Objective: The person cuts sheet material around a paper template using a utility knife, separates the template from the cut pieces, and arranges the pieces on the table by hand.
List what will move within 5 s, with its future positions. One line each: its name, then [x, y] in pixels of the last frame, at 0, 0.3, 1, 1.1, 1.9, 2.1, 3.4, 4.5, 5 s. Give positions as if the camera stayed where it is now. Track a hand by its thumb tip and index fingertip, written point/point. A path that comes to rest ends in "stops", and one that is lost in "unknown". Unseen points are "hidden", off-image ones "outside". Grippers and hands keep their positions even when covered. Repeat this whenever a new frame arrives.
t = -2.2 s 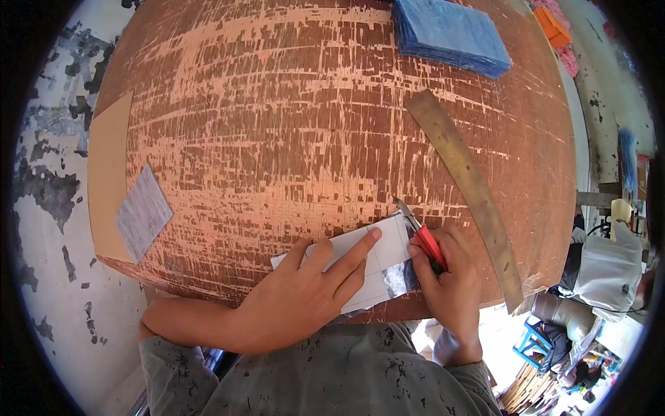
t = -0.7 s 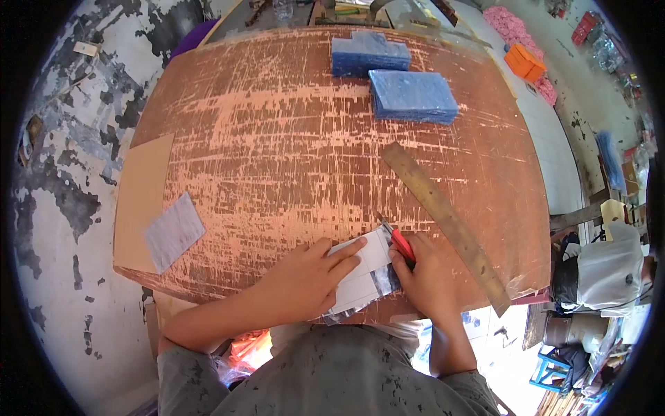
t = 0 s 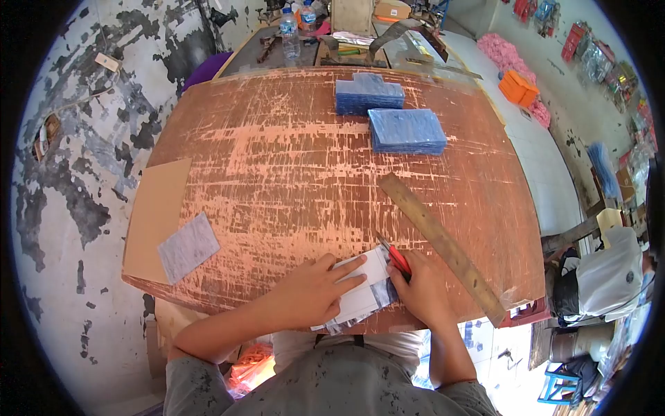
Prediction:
red utility knife: [396, 256] [414, 255] [425, 269] [421, 272] [409, 277] [403, 278] [399, 271] [415, 264] [433, 264]
right hand: [392, 268]/[397, 261] [406, 270]/[409, 260] [430, 274]/[426, 261] [427, 278]/[421, 267] [410, 284]/[418, 276] [404, 285]/[412, 277] [400, 278]/[409, 271] [422, 272]/[421, 263] [432, 275]/[431, 265]

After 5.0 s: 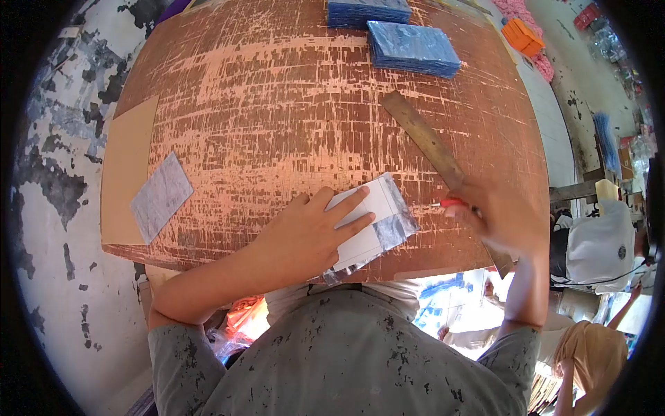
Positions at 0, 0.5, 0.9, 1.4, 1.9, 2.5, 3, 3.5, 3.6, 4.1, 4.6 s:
red utility knife: [450, 203] [395, 253] [388, 254] [388, 253] [394, 266] [399, 279] [353, 284] [341, 277] [341, 278] [339, 276] [345, 285]
left hand: [328, 250]/[368, 217] [326, 250]/[360, 229] [326, 249]/[359, 228] [326, 249]/[360, 229] [326, 248]/[360, 229] [329, 245]/[361, 229] [311, 233]/[359, 230] [312, 229]/[360, 227] stops
right hand: [449, 216]/[447, 203] [396, 276]/[403, 237] [389, 276]/[396, 235] [391, 273]/[397, 238] [394, 289]/[405, 249] [398, 301]/[409, 263] [353, 305]/[362, 278] [339, 304]/[354, 259] [340, 302]/[351, 260] [341, 296]/[350, 260] [346, 307]/[357, 274]

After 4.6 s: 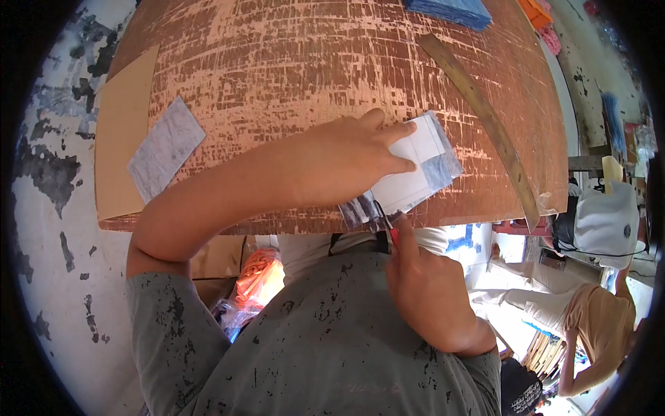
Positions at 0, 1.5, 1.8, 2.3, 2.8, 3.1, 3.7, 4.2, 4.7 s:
red utility knife: [393, 233] [386, 192] [382, 193] [381, 193] [383, 191] [391, 187] [405, 180] [474, 165] [539, 127]
white paper template: [396, 168] [402, 165] [403, 159] [405, 157] [406, 157] [406, 157] [407, 163] [392, 161] [345, 124]
left hand: [362, 168]/[410, 164] [356, 172]/[388, 167] [359, 171]/[384, 167] [361, 171]/[379, 165] [360, 176]/[378, 170] [365, 177]/[383, 172] [360, 174]/[383, 170] [349, 165]/[394, 160] [328, 164]/[334, 129]
right hand: [395, 258]/[406, 219] [407, 198]/[413, 189] [413, 198]/[414, 189] [411, 200]/[412, 189] [413, 195]/[417, 186] [421, 189]/[422, 179] [437, 182]/[437, 176] [478, 177]/[484, 154] [543, 136]/[543, 130]

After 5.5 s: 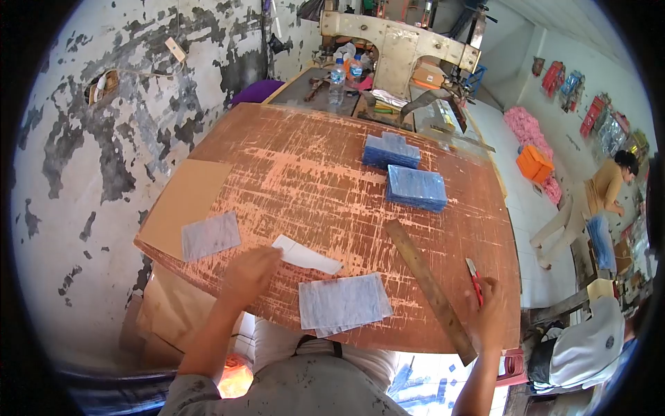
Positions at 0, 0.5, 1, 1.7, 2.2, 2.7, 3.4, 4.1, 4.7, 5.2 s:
white paper template: [304, 257] [267, 249] stops
left hand: [276, 264]/[280, 255] [234, 253]/[233, 244] [236, 260]/[242, 250] [240, 258]/[241, 250] [241, 258]/[242, 250] [242, 258]/[242, 251] [242, 259]/[242, 251] [241, 260]/[241, 247] [241, 260]/[242, 251] [254, 265]/[256, 252]
right hand: [466, 296]/[478, 282] [420, 318]/[435, 297] [412, 305]/[422, 287] [414, 302]/[425, 289] [414, 301]/[425, 289] [415, 301]/[425, 289] [416, 301]/[425, 289] [417, 301]/[425, 289] [414, 303]/[424, 288] [401, 305]/[415, 286]

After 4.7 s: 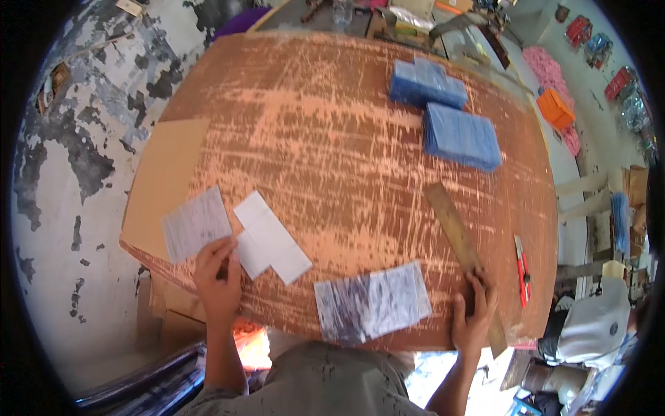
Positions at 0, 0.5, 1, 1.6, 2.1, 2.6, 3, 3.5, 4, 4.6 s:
white paper template: [269, 238] [269, 238] [269, 238] [269, 238] [269, 238] [269, 238] [269, 238] [269, 238] [268, 239] [445, 226]
clear plastic sheet: [371, 303] [371, 303] [371, 301] [380, 283] [373, 275] [374, 276] [426, 259] [386, 222] stops
clear plastic sheet: [196, 225] [196, 225] [196, 225] [196, 225] [196, 225] [196, 225] [202, 218] [192, 224] [195, 266] [364, 293]
left hand: [234, 257]/[234, 244] [251, 266]/[251, 249] [341, 347]/[343, 287] [347, 292]/[328, 240] [316, 271]/[311, 234] [317, 274]/[317, 240] [198, 231]/[180, 198] [188, 234]/[175, 199] [164, 266]/[157, 258] [335, 291]/[345, 267]
right hand: [456, 297]/[469, 278] [442, 304]/[462, 280] [387, 319]/[419, 277] [415, 305]/[442, 265] [446, 300]/[438, 268] [416, 305]/[432, 267] [463, 293]/[479, 262] [412, 266]/[437, 233] [290, 275]/[299, 241] [480, 263]/[486, 244]

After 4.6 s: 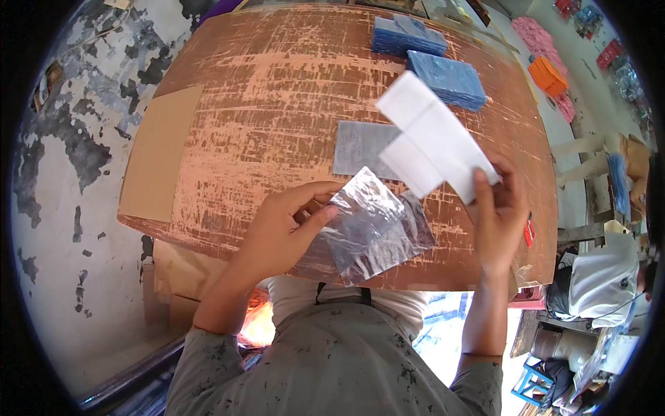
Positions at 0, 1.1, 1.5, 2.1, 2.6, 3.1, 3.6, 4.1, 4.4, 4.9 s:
white paper template: [433, 138] [384, 230] [377, 225] [376, 221] [372, 221] [374, 218] stops
clear plastic sheet: [361, 215] [352, 263] [408, 256] stops
left hand: [330, 211]/[339, 186] [342, 255]/[328, 220] [350, 248]/[352, 221] [349, 252]/[352, 227] stops
right hand: [475, 175]/[478, 158] [419, 219]/[425, 200] [413, 224]/[424, 208] [410, 238]/[416, 218] stops

